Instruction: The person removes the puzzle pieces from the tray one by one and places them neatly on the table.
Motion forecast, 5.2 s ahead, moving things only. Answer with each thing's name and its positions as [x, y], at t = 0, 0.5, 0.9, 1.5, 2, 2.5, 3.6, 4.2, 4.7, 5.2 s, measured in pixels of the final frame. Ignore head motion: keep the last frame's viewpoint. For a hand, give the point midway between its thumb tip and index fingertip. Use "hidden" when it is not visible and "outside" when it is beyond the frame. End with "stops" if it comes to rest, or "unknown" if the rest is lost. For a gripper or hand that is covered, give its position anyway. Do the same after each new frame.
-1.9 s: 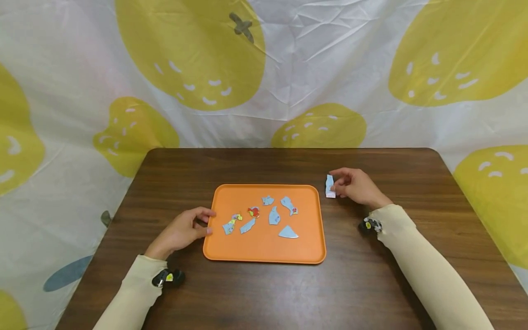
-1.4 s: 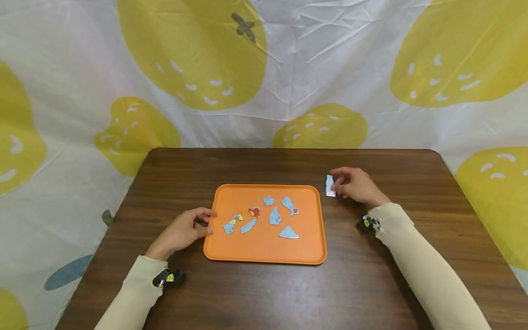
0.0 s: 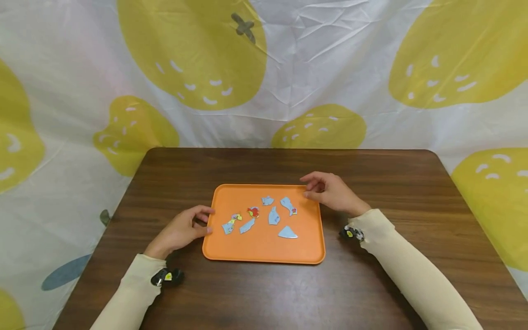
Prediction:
narrow-waisted blue puzzle piece with red spot: [289, 205] [289, 205] [289, 205] [289, 209] [289, 208] [290, 206] [317, 193] [333, 185] [341, 185] [341, 187]
right hand: [302, 187] [292, 194] [288, 201] [290, 208] [290, 207] [290, 206] [317, 191] [332, 183] [339, 182] [339, 182]

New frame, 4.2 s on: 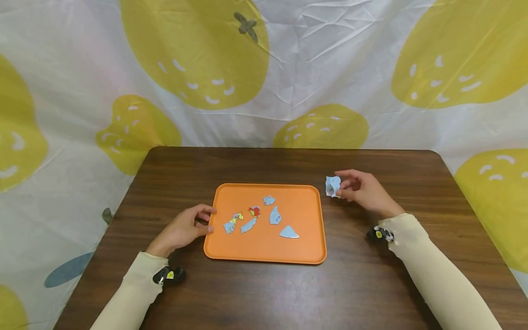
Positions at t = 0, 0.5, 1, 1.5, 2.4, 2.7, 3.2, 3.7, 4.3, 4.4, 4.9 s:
right hand: [334, 183] [341, 182] [341, 182] [340, 182] [320, 183] [313, 188] [302, 199] [292, 214] [290, 226] stops

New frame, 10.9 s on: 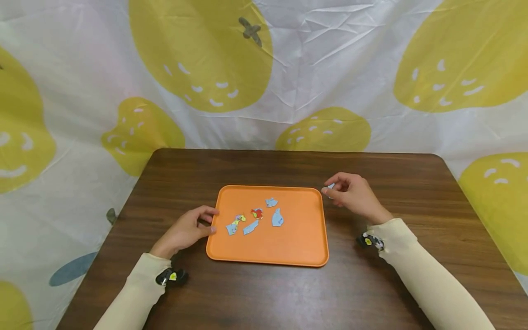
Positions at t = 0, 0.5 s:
right hand: [323, 188] [308, 195]

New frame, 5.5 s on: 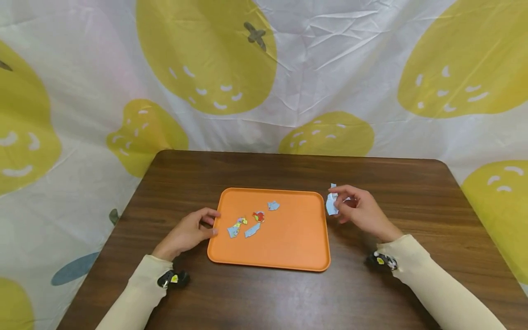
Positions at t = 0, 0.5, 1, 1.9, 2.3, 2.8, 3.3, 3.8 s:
broad pointed pale blue puzzle piece: [332, 205] [356, 200] [368, 197] [376, 199] [377, 201] [376, 203] [376, 203] hidden
right hand: [330, 197] [354, 192] [367, 190] [374, 192] [378, 190] [367, 184] [352, 180] [328, 181]

